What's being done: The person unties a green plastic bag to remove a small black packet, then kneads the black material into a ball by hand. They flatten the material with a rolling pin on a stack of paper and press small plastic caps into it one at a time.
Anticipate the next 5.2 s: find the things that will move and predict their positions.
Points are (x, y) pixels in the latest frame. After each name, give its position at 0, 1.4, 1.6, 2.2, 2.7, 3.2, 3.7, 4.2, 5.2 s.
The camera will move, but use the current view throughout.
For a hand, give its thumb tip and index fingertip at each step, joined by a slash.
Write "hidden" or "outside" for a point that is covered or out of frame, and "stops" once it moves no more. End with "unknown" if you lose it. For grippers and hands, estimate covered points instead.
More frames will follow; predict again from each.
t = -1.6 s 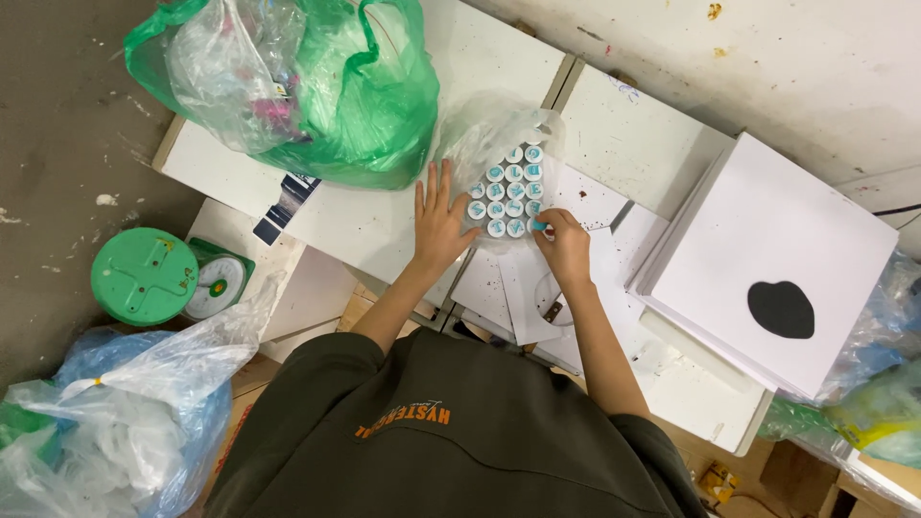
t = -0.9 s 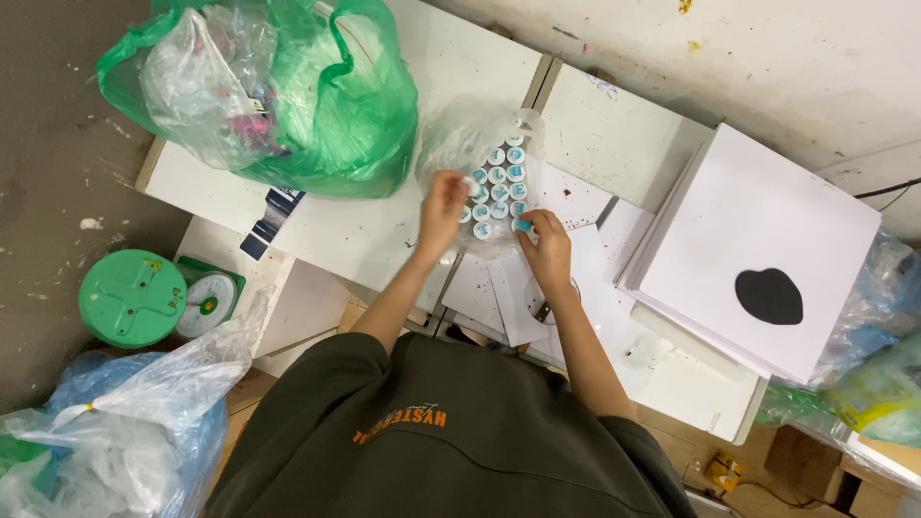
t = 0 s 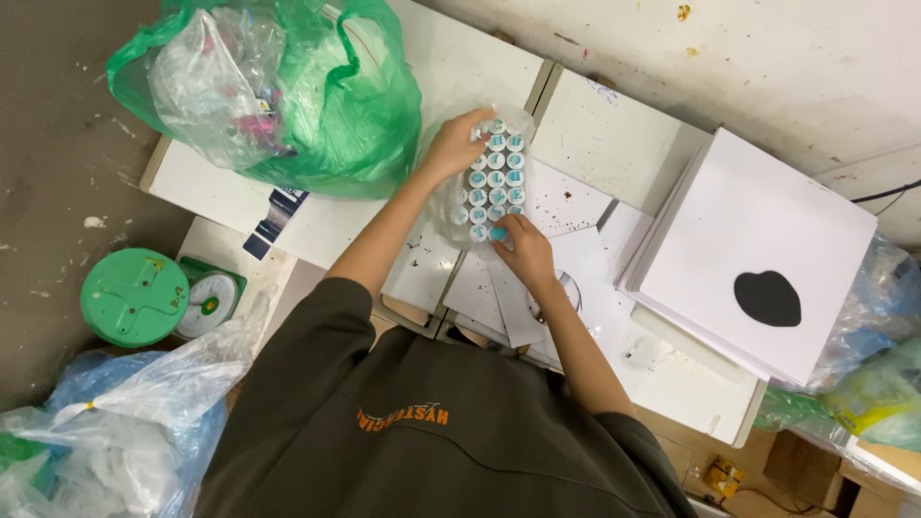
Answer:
white plunger cutter with teal button: (497, 235) (494, 229) (494, 229) (494, 229) (485, 226) (479, 209) stops
left hand: (487, 142)/(492, 118) (517, 130)/(518, 130) (519, 132)/(518, 127) (460, 173)/(465, 165) (430, 170)/(440, 151) (437, 136)/(441, 136) (440, 124)/(439, 123) (438, 127)/(435, 129) (427, 183)/(439, 165)
right hand: (495, 243)/(498, 228) (514, 236)/(514, 221) (531, 233)/(529, 222) (504, 221)/(501, 212) (471, 232)/(471, 218) (498, 136)/(474, 112) (460, 96)/(462, 96) (444, 112)/(456, 93) (507, 148)/(504, 143)

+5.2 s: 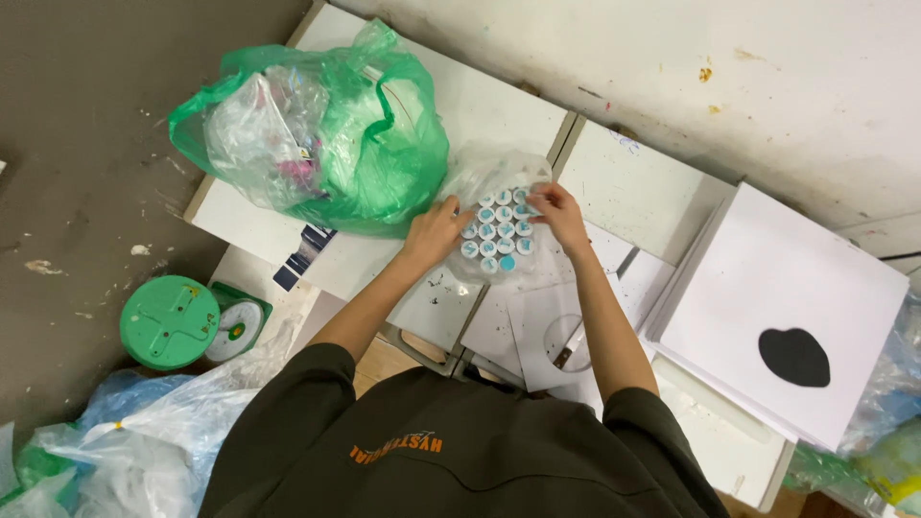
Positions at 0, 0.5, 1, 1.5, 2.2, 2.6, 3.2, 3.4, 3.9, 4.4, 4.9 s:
white and teal letter N plunger cutter: hidden hidden hidden (568, 280) (710, 317) (764, 305) (773, 302) (841, 370) (872, 390) (864, 383) (720, 402)
white and teal letter plunger cutter: hidden hidden hidden (570, 302) (747, 321) (833, 330) (812, 315) stops
left hand: (459, 232)/(472, 215) (483, 259)/(490, 244) (481, 257)/(482, 241) (558, 288)/(577, 272) (719, 326)/(717, 318) (767, 316)/(778, 299) (774, 323)/(775, 294) (848, 390)/(874, 360) (769, 350)/(764, 335) (720, 356)/(718, 345) (726, 382)/(750, 363)
right hand: (537, 199)/(533, 194) (499, 274)/(501, 255) (498, 274)/(497, 256) (585, 278)/(556, 263) (791, 312)/(813, 302) (831, 329)/(835, 312) (864, 365)/(868, 348) (863, 376)/(835, 359) (887, 397)/(865, 366) (857, 397)/(873, 381) (714, 396)/(726, 388)

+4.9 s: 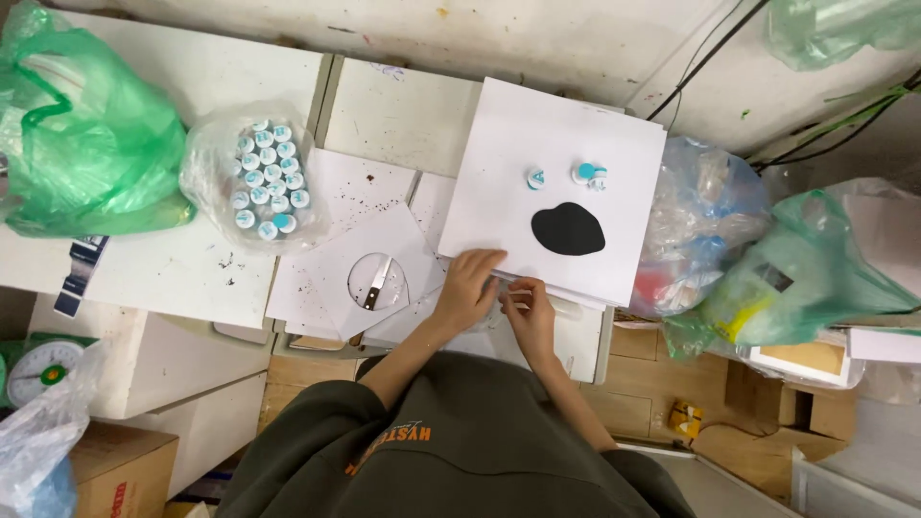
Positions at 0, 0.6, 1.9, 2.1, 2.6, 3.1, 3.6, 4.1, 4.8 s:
white and teal letter N plunger cutter: (511, 299) (457, 332) (625, 257) (622, 262) (558, 233) (553, 227) stops
left hand: (492, 281)/(501, 255) (422, 267)/(429, 260) (502, 246)/(512, 225) (503, 248)/(511, 233) (500, 251)/(509, 242) (501, 250)/(509, 243) (503, 248)/(511, 241) (501, 248)/(510, 240) (524, 232)/(533, 216)
right hand: (504, 295)/(515, 284) (465, 340)/(449, 322) (646, 262)/(631, 231) (638, 271)/(629, 252) (548, 238)/(562, 232) (547, 228)/(559, 220) stops

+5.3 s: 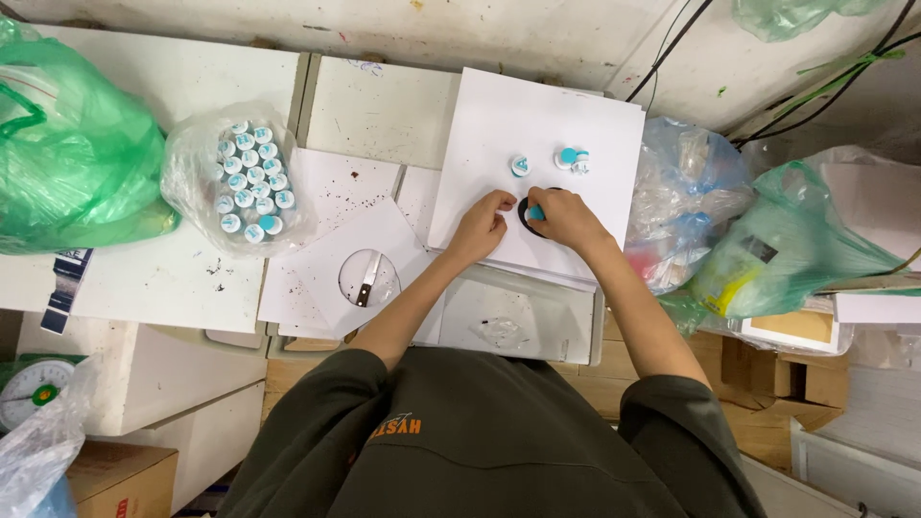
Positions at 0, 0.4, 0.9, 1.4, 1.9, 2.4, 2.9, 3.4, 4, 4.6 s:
white and teal letter N plunger cutter: (534, 214) (534, 212) (555, 190) (558, 215) (490, 202) (490, 199) (516, 248) (529, 266) (528, 277) (557, 295)
small black dough scrap: hidden hidden hidden (552, 219) (535, 229) (518, 238) (502, 247) (512, 261) (525, 275) (538, 290)
left hand: (499, 218)/(510, 200) (496, 222)/(505, 204) (496, 222)/(506, 204) (482, 219)/(490, 205) (428, 231)/(431, 221) (429, 234)/(432, 225) (508, 264)/(494, 230) (504, 274)/(502, 247) (501, 266)/(507, 256) (524, 310)/(524, 278)
right hand: (530, 219)/(533, 207) (532, 220)/(534, 206) (547, 204)/(555, 188) (579, 210)/(552, 203) (494, 196)/(483, 193) (490, 194)/(488, 190) (533, 243)/(534, 240) (555, 269)/(549, 261) (553, 282)/(548, 275) (581, 297)/(581, 294)

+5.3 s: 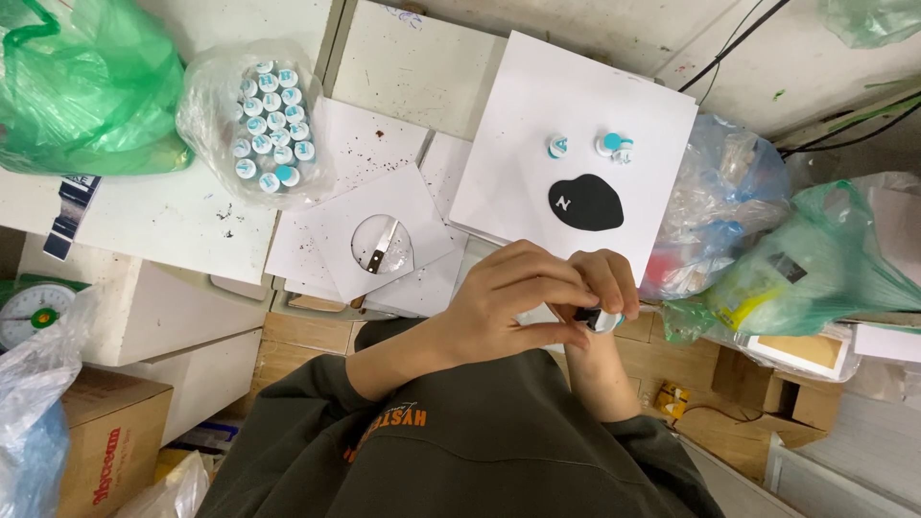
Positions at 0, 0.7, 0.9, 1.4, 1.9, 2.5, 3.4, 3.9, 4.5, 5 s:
white and teal letter N plunger cutter: (602, 318) (605, 310) (602, 307) (604, 302) (600, 312) (598, 313) (594, 347) (583, 343) (608, 367) (602, 365)
small black dough scrap: (584, 314) (587, 304) (587, 306) (590, 299) (582, 294) (570, 289) (574, 326) (541, 250) (520, 203) (531, 160)
left hand: (583, 344)/(586, 300) (572, 316)/(579, 289) (585, 309)/(591, 290) (565, 295)/(561, 281) (578, 307)/(586, 304) (544, 283)/(547, 276) (568, 363)/(587, 316) (549, 298)/(553, 299) (530, 221)/(529, 205) (575, 374)/(598, 345)
right hand: (627, 307)/(633, 314) (624, 299)/(628, 305) (624, 305)/(626, 307) (631, 306)/(634, 305) (623, 297)/(628, 313) (617, 311)/(622, 300) (612, 342)/(612, 343) (596, 357)/(597, 356) (628, 382)/(627, 396) (626, 378)/(621, 378)

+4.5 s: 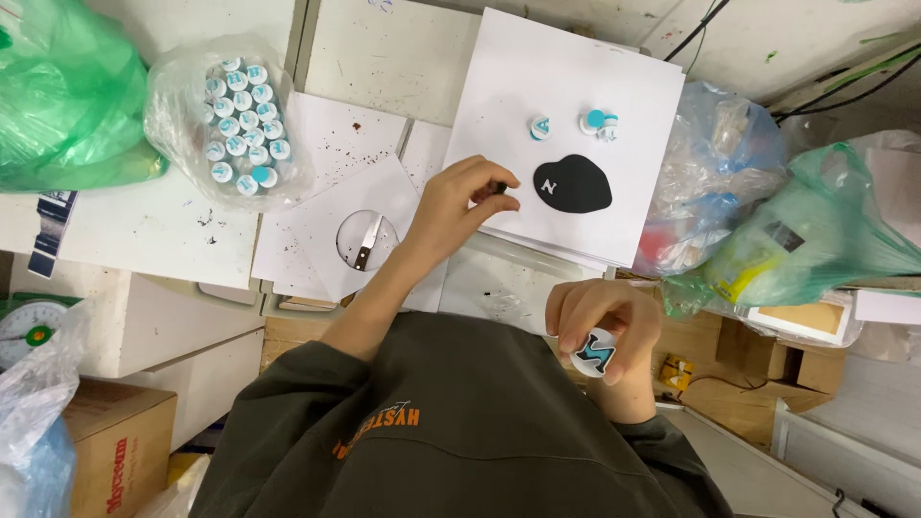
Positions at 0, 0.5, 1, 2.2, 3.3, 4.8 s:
white and teal letter N plunger cutter: (594, 353) (590, 349) (574, 326) (566, 321) (550, 308) (537, 288)
small black dough scrap: (498, 187) (503, 143) stops
left hand: (512, 205)/(510, 188) (561, 362)/(582, 332) (559, 339)/(554, 323) (552, 325)/(543, 301) (531, 306)/(521, 298) (523, 277)/(519, 272)
right hand: (615, 367)/(615, 380) (615, 361)/(610, 361) (596, 346)/(578, 350) (573, 342)/(568, 339) (560, 302)/(576, 288) (543, 293)/(559, 275)

